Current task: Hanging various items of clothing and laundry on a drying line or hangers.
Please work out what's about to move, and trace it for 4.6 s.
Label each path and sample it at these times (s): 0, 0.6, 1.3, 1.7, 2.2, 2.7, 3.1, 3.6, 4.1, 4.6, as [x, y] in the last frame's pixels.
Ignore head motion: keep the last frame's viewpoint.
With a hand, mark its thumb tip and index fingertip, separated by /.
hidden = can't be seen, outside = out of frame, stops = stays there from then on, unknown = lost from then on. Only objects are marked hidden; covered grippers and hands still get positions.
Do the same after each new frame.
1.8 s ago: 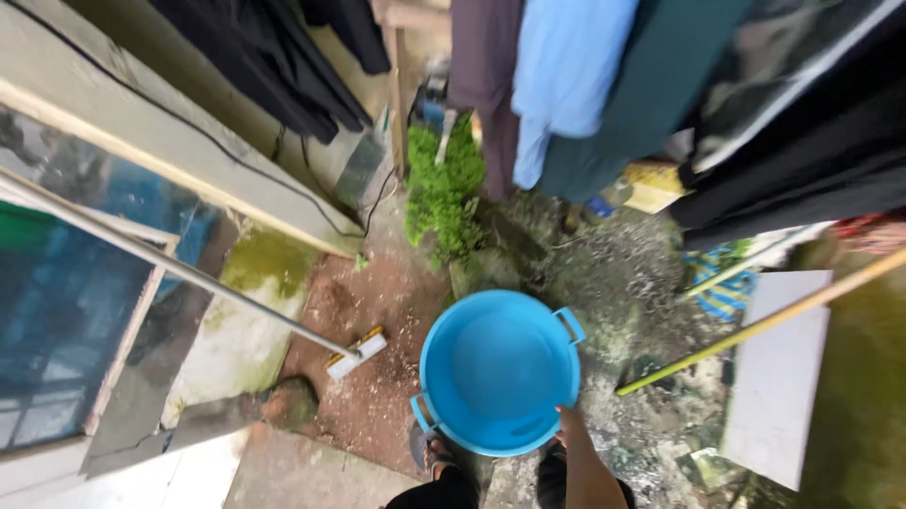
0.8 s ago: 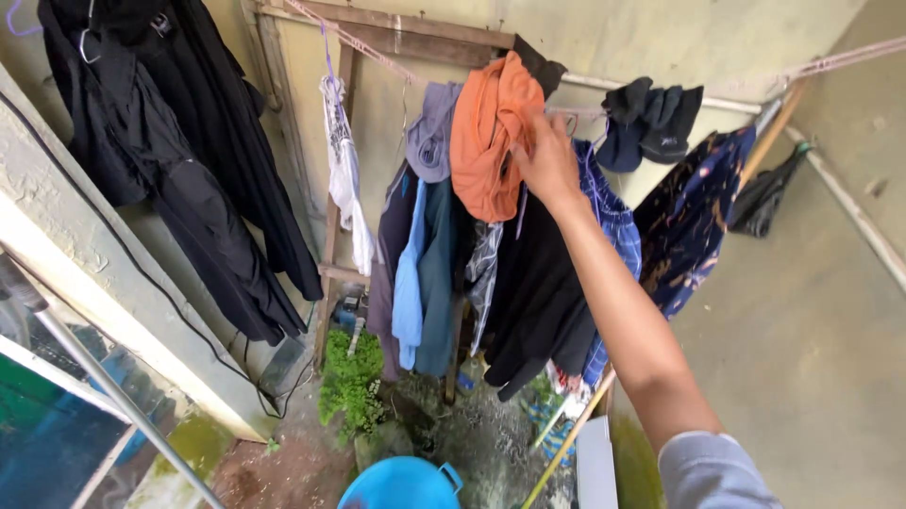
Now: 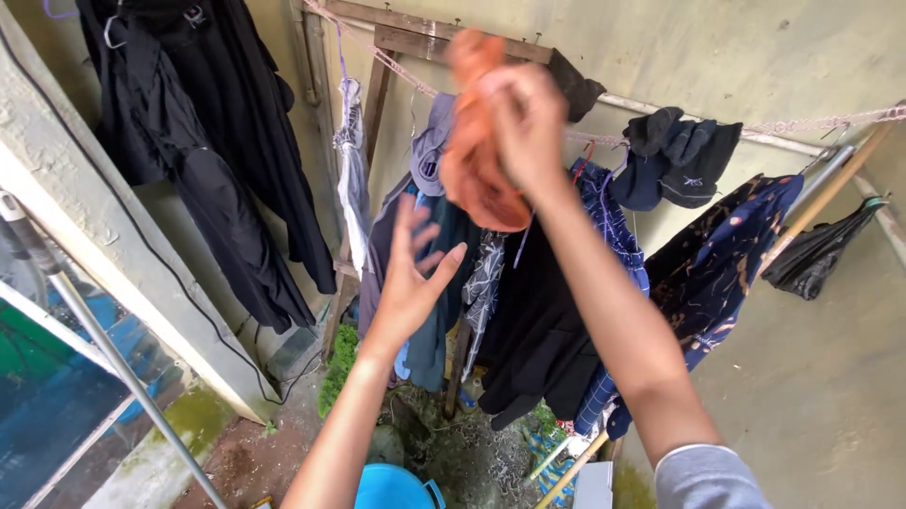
orange underwear: [478, 139] [348, 464] [336, 374] [313, 379] [334, 417] [255, 432] [266, 471] [291, 434] [311, 451] [313, 439]
left hand: [458, 252]/[420, 206] [342, 440]/[355, 438] [288, 364]/[323, 329] [290, 363]/[277, 357] [316, 411]/[316, 402] [251, 422]/[261, 382] [213, 447]/[231, 441] [204, 477]/[223, 455] [336, 491]/[344, 471] [243, 496]/[246, 466]
right hand: [490, 93]/[487, 93] [480, 166]/[486, 139] [454, 152]/[452, 148] [354, 325]/[339, 313] [343, 357]/[340, 370] [327, 425]/[325, 402] [357, 415]/[341, 406] [386, 382]/[365, 355] [316, 500]/[302, 482] [410, 425]/[404, 394]

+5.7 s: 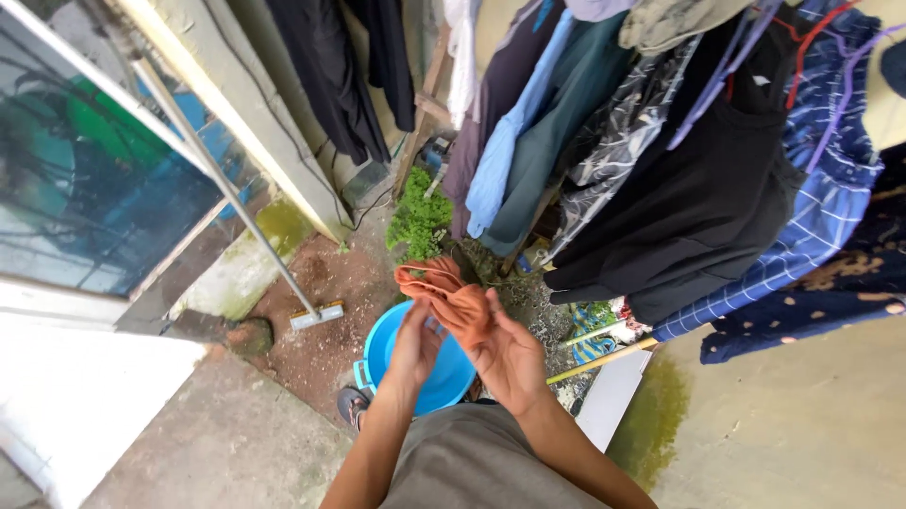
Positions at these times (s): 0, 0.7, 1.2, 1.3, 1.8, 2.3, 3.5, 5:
orange underwear: [446, 294] [437, 318] [416, 364] [434, 352] stops
khaki underwear: [677, 18] [677, 18] [677, 18] [677, 18] outside hidden [312, 324] [389, 265]
left hand: [425, 300]/[434, 293] [363, 316]/[363, 314] [413, 346]/[412, 342] [411, 351]/[412, 346] [438, 350]/[438, 344] [469, 293]/[465, 252] [152, 327]/[210, 318] [272, 331]/[270, 315]
right hand: [501, 313]/[488, 290] [505, 301]/[503, 285] [627, 89]/[645, 68] [658, 3]/outside outside unknown

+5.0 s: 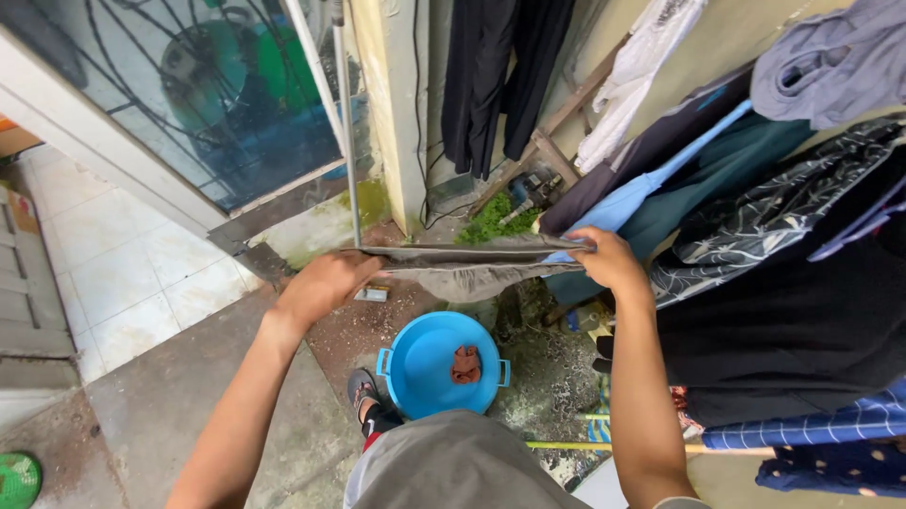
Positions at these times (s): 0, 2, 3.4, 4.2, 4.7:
khaki underwear: [467, 269] [449, 357] stops
lavender underwear: [828, 68] outside [448, 288] [259, 286] [307, 283]
right hand: [572, 251]/[568, 232] outside [505, 218]/[501, 195] [298, 251]/[275, 214] [356, 240]/[348, 229]

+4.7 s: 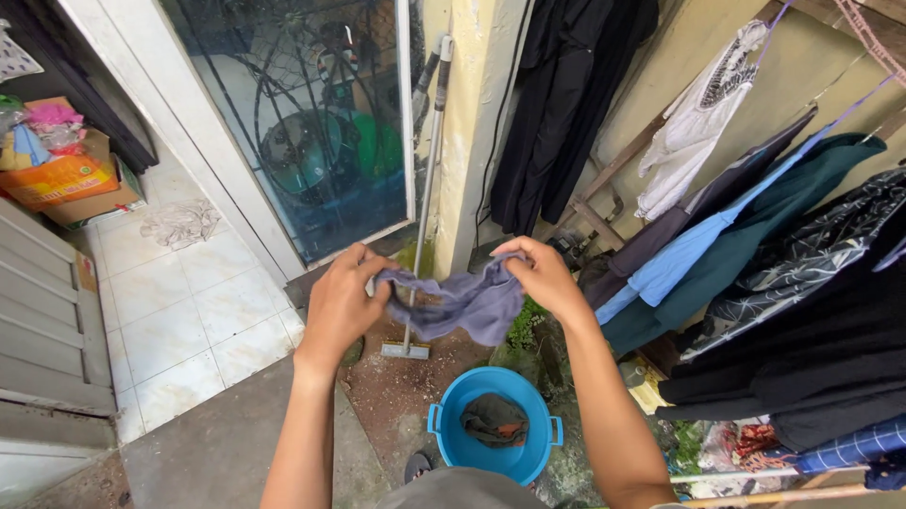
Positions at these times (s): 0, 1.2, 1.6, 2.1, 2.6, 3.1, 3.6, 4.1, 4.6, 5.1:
lavender underwear: [460, 301] [479, 406] hidden hidden hidden hidden hidden hidden hidden [511, 414]
navy sock: outside outside outside outside outside outside outside outside outside [571, 237]
navy sock: outside outside outside outside outside outside outside outside outside [663, 223]
black sock: outside outside outside outside outside outside outside outside outside [733, 261]
left hand: [383, 281]/[388, 267] [475, 359]/[475, 351] [588, 342]/[590, 330] outside outside outside outside outside outside [597, 214]/[605, 206]
right hand: [507, 263]/[498, 255] [521, 385]/[525, 378] [728, 370]/[727, 358] outside outside outside outside outside outside [800, 236]/[793, 237]

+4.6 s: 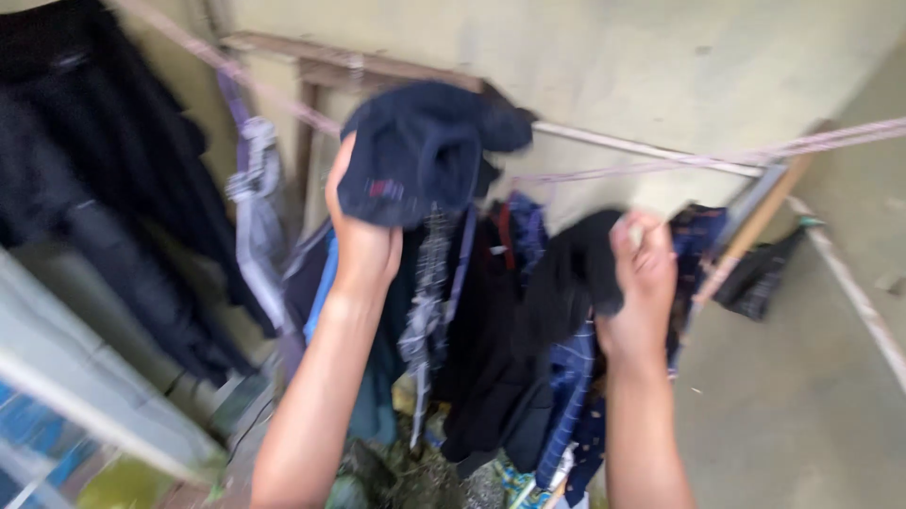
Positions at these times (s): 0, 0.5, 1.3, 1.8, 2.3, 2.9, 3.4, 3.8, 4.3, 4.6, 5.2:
navy sock: [411, 163] [142, 462] [262, 322] [351, 144] [439, 139] [442, 141] [429, 167] [418, 191] stops
navy sock: [481, 124] [221, 394] [327, 368] [436, 184] [485, 191] [490, 194] [490, 211] [490, 211] [490, 211] [490, 211] hidden
black sock: [578, 269] [340, 369] [348, 434] [477, 270] [510, 238] [515, 243] [538, 244] [553, 322] [301, 431] [208, 508] outside
left hand: [370, 148]/[380, 118] [98, 457]/[115, 432] [261, 347]/[271, 327] [362, 158]/[368, 145] [417, 100]/[392, 89] [409, 127]/[410, 126] [461, 161]/[423, 152] [497, 367]/[491, 280] [231, 472]/[251, 431] outside outside
right hand: [625, 223]/[621, 223] [342, 341]/[343, 340] [289, 407]/[299, 360] [451, 210]/[449, 189] [484, 167]/[510, 167] [491, 170]/[523, 159] [528, 183]/[550, 171] [555, 227]/[543, 214] [340, 415]/[345, 392] outside outside

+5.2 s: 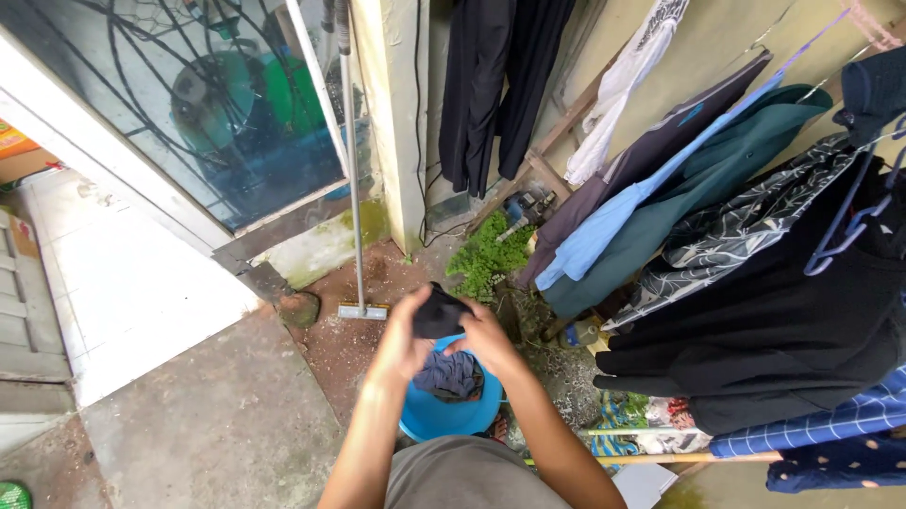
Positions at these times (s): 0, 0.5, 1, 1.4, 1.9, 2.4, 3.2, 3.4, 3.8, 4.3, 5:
black sock: [440, 312] [438, 304] [457, 303] [420, 311] [430, 323] [460, 322] [437, 347] [449, 334] [457, 331] [449, 338] [406, 315]
left hand: [423, 290]/[435, 293] [419, 273]/[433, 289] [460, 312]/[461, 311] [395, 274]/[417, 288] [422, 289]/[432, 296] [443, 321]/[440, 310] [433, 333]/[429, 317] [443, 340]/[440, 317] [432, 334]/[430, 327] [417, 334]/[426, 333] [340, 303]/[357, 305]
right hand: [469, 316]/[460, 288] [438, 322]/[432, 298] [473, 307]/[465, 275] [437, 322]/[425, 306] [439, 341]/[424, 320] [466, 315]/[457, 317] [454, 342]/[431, 343] [459, 332]/[442, 326] [448, 333]/[445, 329] [453, 330]/[442, 329] [471, 310]/[457, 324]

